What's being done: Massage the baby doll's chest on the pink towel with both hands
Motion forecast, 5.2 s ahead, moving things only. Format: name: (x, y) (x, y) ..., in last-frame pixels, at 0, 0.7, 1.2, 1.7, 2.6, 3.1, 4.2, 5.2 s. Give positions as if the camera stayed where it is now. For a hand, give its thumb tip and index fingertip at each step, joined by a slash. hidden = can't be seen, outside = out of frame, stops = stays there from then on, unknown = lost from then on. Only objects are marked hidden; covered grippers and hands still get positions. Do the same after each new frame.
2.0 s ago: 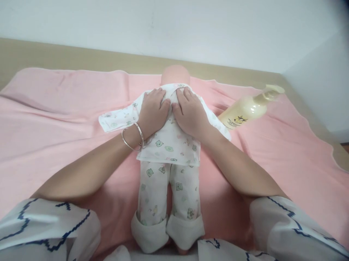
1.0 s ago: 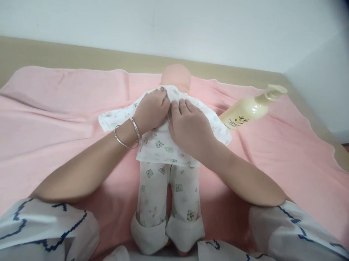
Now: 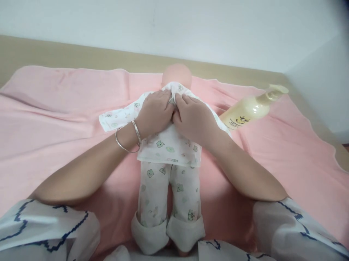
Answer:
left hand: (169, 102)/(172, 108) (170, 102)/(174, 96) (169, 104)/(174, 99) (167, 102)/(170, 108) (168, 95)/(169, 107) (168, 98)/(170, 95) (163, 99)/(170, 98) (193, 79)/(200, 71)
right hand: (177, 110)/(174, 98) (179, 104)/(174, 91) (179, 104)/(175, 94) (177, 105)/(175, 95) (174, 111)/(175, 97) (179, 100)/(176, 95) (180, 105)/(172, 81) (305, 39)/(306, 5)

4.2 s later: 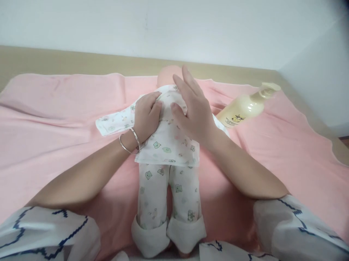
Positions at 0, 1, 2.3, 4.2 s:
left hand: (158, 101)/(166, 100) (186, 81)/(193, 73) (108, 8)/(143, 13) (116, 20)/(118, 3)
right hand: (175, 107)/(166, 84) (289, 39)/(288, 7) (233, 69)/(231, 79) unknown

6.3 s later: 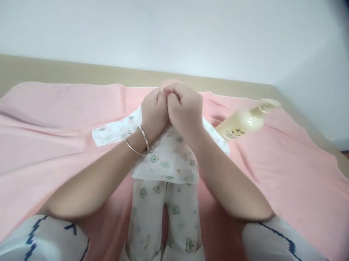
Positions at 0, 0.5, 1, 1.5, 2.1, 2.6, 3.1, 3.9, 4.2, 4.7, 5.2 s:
left hand: (162, 94)/(164, 105) (159, 115)/(167, 110) (160, 122)/(165, 105) (156, 118)/(161, 108) (153, 118)/(161, 108) (154, 119)/(161, 109) (153, 118)/(159, 109) (157, 117)/(159, 106) (164, 128)/(165, 113) (159, 113)/(155, 105) (159, 110)/(160, 116)
right hand: (173, 95)/(161, 98) (168, 115)/(156, 114) (174, 127)/(163, 117) (161, 151)/(152, 132) (169, 122)/(170, 103) (167, 128)/(158, 115) (167, 135)/(164, 117) (165, 127)/(164, 110) (173, 112)/(183, 101) (172, 121)/(179, 110) (171, 128)/(177, 113)

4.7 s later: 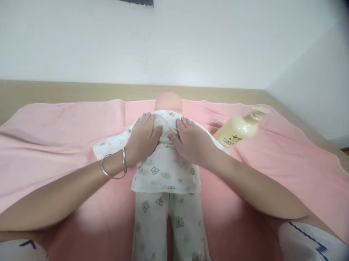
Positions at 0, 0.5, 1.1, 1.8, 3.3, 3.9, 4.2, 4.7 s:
left hand: (159, 125)/(154, 117) (158, 122)/(159, 127) (160, 128)/(162, 122) (161, 129)/(164, 123) (163, 127)/(163, 123) (164, 133)/(166, 122) (164, 125)/(163, 126) (164, 138)/(170, 125)
right hand: (171, 132)/(178, 120) (171, 139)/(176, 123) (170, 132)/(175, 120) (171, 129)/(175, 119) (172, 135)/(176, 124) (172, 130)/(175, 118) (173, 139)/(174, 124) (172, 131)/(173, 123)

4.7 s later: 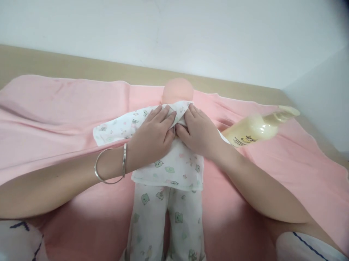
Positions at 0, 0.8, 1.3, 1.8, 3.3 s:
left hand: (170, 129)/(177, 115) (172, 128)/(179, 115) (173, 117)/(173, 114) (174, 117)/(173, 108) (175, 117)/(175, 109)
right hand: (179, 123)/(180, 114) (179, 121)/(179, 114) (179, 132)/(179, 116) (180, 122)/(181, 103) (196, 118)/(183, 99)

